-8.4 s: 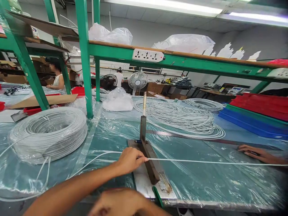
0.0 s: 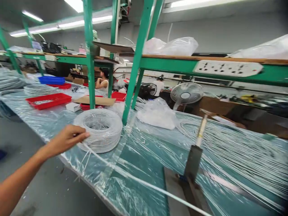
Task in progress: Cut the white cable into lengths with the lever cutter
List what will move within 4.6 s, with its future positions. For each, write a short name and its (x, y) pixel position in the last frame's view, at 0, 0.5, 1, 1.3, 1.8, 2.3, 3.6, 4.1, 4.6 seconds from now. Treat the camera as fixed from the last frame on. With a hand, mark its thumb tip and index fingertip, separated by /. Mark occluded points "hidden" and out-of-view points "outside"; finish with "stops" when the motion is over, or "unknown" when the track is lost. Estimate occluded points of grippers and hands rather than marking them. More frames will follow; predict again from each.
white cable: (106, 163) (131, 171) (170, 190) (200, 209) (190, 205) (198, 215) outside outside (189, 204)
cutter lever with brass handle: (198, 144) (198, 144) (198, 144) (198, 144) (198, 144) (218, 151) outside outside outside

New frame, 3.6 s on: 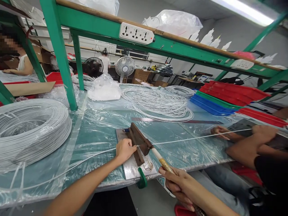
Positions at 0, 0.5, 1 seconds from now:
white cable: (137, 146) (137, 146) (128, 147)
cutter lever with brass handle: (156, 154) (156, 155) (157, 142)
right hand: (156, 169)/(159, 172) (157, 176)/(157, 175) (176, 150)/(163, 144)

